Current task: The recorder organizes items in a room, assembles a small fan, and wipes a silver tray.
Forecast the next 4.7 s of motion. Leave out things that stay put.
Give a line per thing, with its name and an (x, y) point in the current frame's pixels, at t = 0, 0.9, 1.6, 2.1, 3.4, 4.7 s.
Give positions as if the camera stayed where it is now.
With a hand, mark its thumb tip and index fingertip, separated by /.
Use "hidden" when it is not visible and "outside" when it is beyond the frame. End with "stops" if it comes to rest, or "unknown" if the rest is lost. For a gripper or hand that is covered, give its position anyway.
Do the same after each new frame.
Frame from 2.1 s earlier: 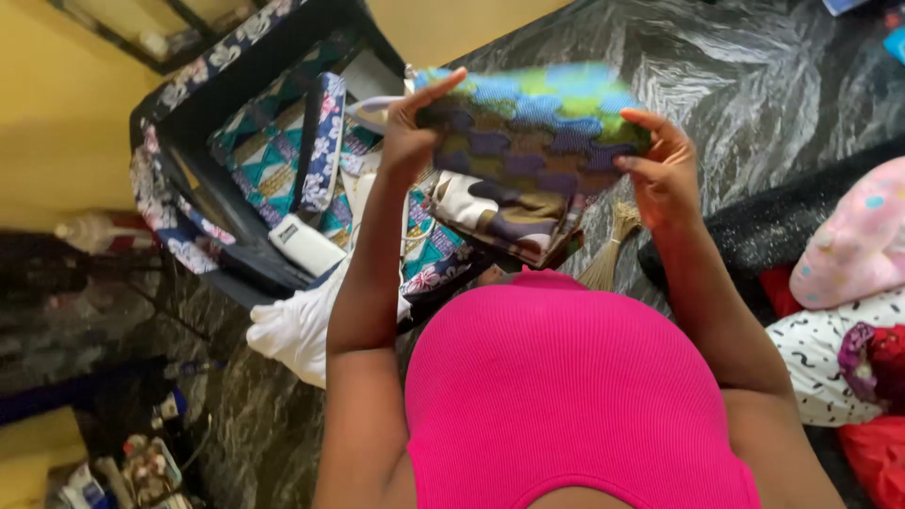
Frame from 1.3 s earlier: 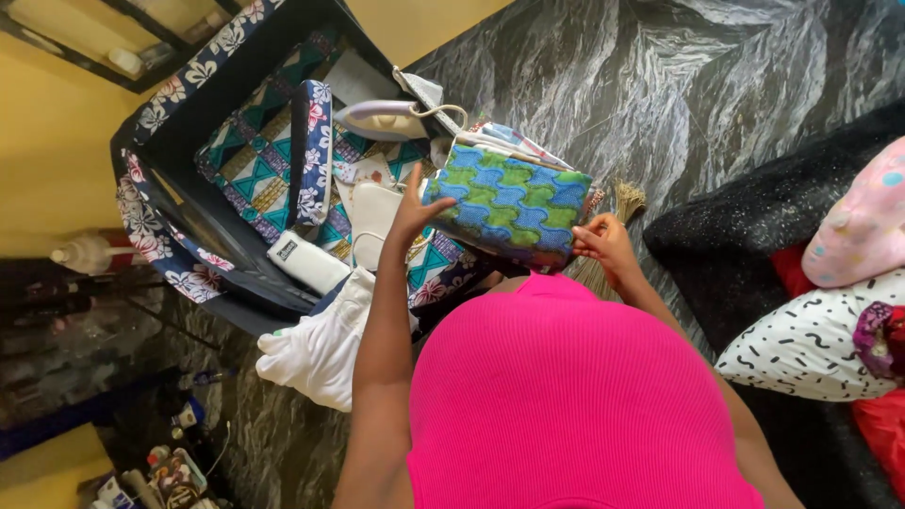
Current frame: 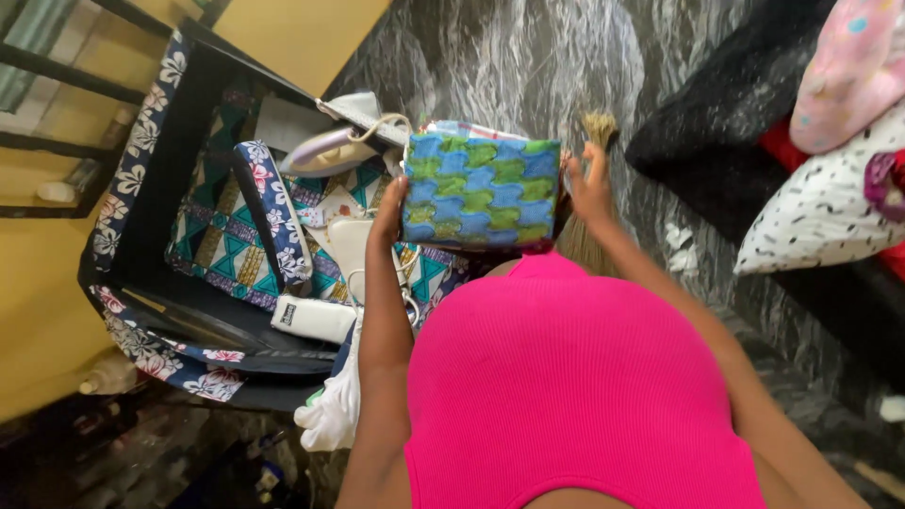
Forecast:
blue and green patterned folded cloth: (481, 191) (485, 202) (483, 213) (579, 108) outside hidden
stack of folded clothes: (478, 139) (486, 145) (486, 147) (575, 31) outside outside
left hand: (409, 178)/(413, 174) (422, 181)/(436, 181) (406, 199)/(422, 198) (477, 89)/(500, 97) outside unknown
right hand: (571, 162)/(587, 143) (563, 222)/(546, 209) (573, 189)/(551, 188) (693, 100)/(656, 98) outside outside

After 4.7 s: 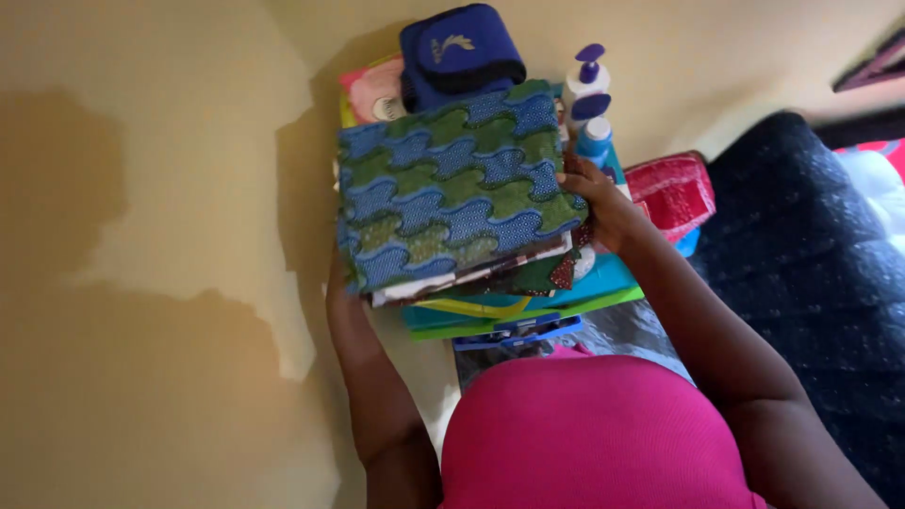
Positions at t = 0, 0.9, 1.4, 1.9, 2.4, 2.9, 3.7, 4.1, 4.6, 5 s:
blue and green patterned folded cloth: (455, 187) (486, 81) hidden hidden hidden hidden hidden hidden hidden hidden
stack of folded clothes: (481, 276) (497, 170) hidden hidden hidden hidden hidden hidden hidden hidden
left hand: (306, 205)/(302, 195) (692, 282)/(737, 232) outside outside outside outside outside outside outside outside
right hand: (558, 176)/(546, 156) (703, 328)/(775, 277) outside outside outside outside outside outside outside outside

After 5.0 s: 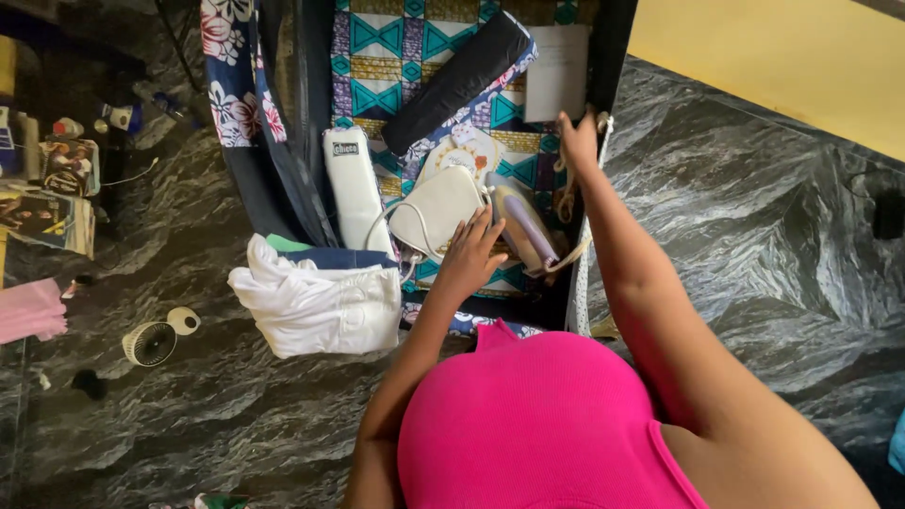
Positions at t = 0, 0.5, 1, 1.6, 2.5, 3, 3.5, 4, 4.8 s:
grey book: (556, 73) (552, 64) (544, 57) (540, 115) (517, 283) (762, 381) outside outside outside
left hand: (505, 258)/(503, 220) (497, 261)/(491, 226) (491, 271)/(484, 238) (477, 265)/(465, 234) (492, 270)/(481, 242) (672, 287)/(684, 270) outside outside outside
right hand: (560, 111)/(580, 104) (539, 93)/(548, 99) (523, 72)/(533, 83) (534, 128)/(529, 126) (546, 313)/(541, 270) (731, 384)/(736, 350) outside outside outside

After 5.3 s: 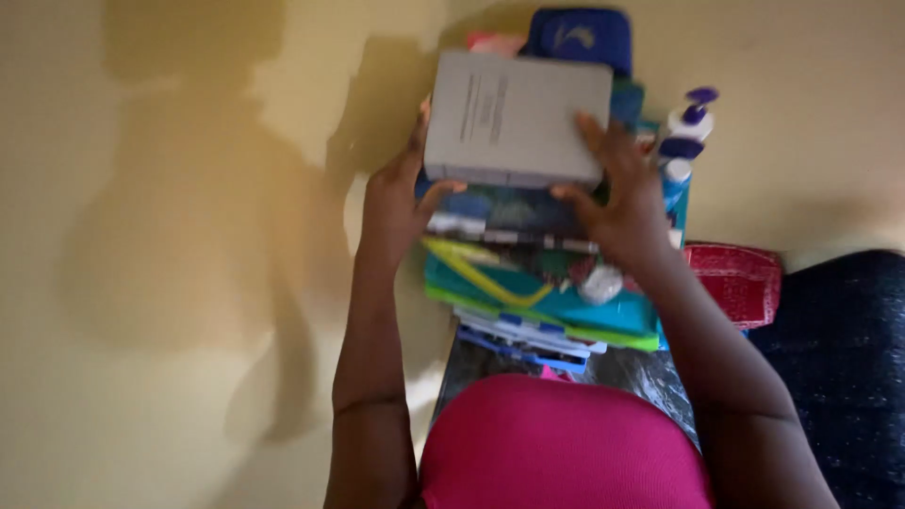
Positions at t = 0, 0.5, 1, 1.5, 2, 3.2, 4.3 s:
left hand: (467, 184)/(423, 101) (458, 169)/(454, 114) (420, 215)/(420, 157) outside outside unknown
right hand: (554, 195)/(583, 117) (546, 180)/(568, 113) (568, 214)/(608, 149) outside outside unknown

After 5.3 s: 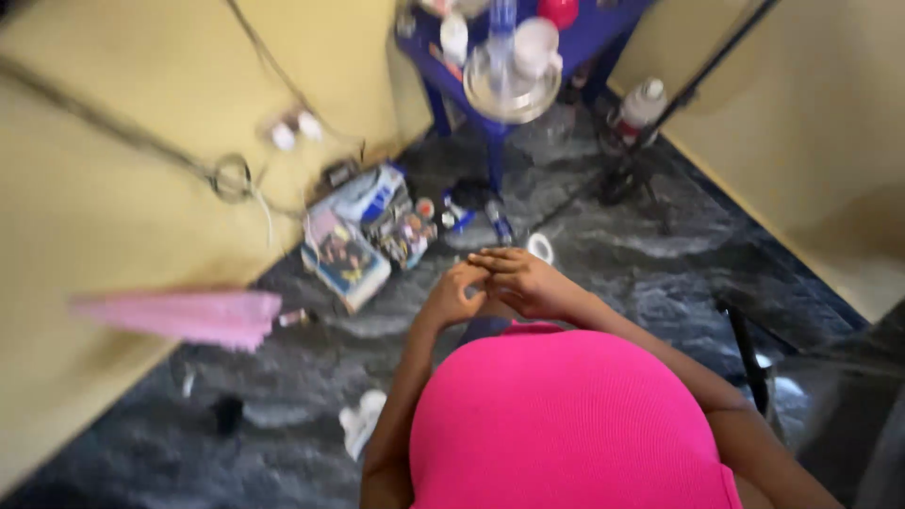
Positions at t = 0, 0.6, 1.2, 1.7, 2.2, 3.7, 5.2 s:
clear water bottle with blue cap: (501, 35) (501, 35) (501, 35) (500, 40) (510, 29) outside outside
small white and orange packet: hidden outside outside outside outside outside (513, 61)
red plastic cup: (557, 10) (557, 10) (557, 10) (557, 10) (557, 10) (557, 10) outside
left hand: (486, 291)/(488, 274) (473, 164)/(477, 155) (389, 67)/(395, 65) (397, 115)/(399, 113) outside outside outside
right hand: (500, 298)/(488, 291) (469, 140)/(462, 129) outside outside (501, 6)/outside outside outside

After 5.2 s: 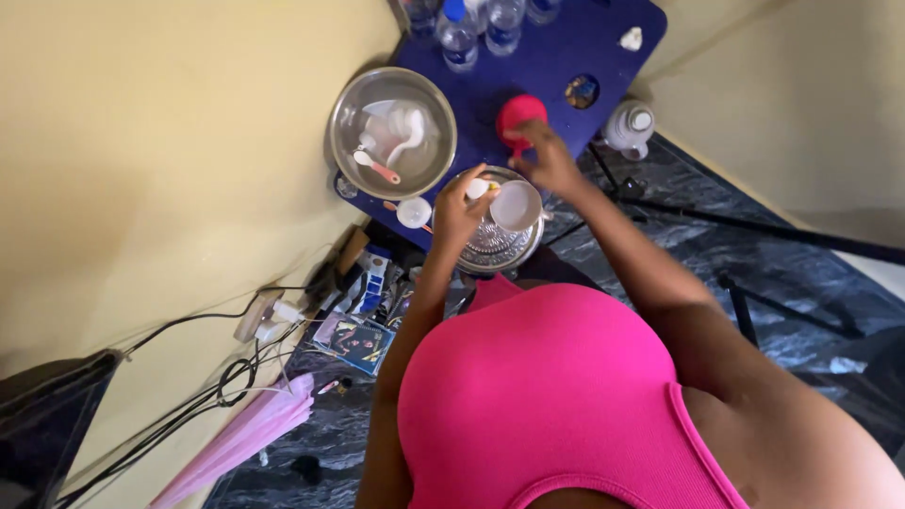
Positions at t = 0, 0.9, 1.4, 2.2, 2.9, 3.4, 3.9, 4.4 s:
small white and orange packet: (481, 188) (488, 213) (490, 218) (469, 226) (477, 219) (427, 198) (489, 189) (520, 191)
red plastic cup: (522, 120) (658, 139) (643, 135) (620, 150) (626, 178) (594, 160) (625, 147) (624, 128)
pale pink mug: (516, 206) (516, 206) (516, 206) (514, 203) (497, 183) (432, 138) (534, 143) (563, 144)
left hand: (497, 191)/(483, 164) (506, 204)/(504, 182) (519, 199)/(521, 171) (479, 221)/(488, 200) (491, 216)/(487, 206) (417, 171)/(416, 171) (518, 167)/(520, 157) (555, 148)/(558, 139)
right hand: (510, 167)/(507, 134) (637, 142)/(699, 131) (629, 135)/(671, 124) (613, 173)/(660, 136) (620, 194)/(669, 164) (592, 172)/(634, 142) (615, 148)/(663, 143) (613, 137)/(648, 113)

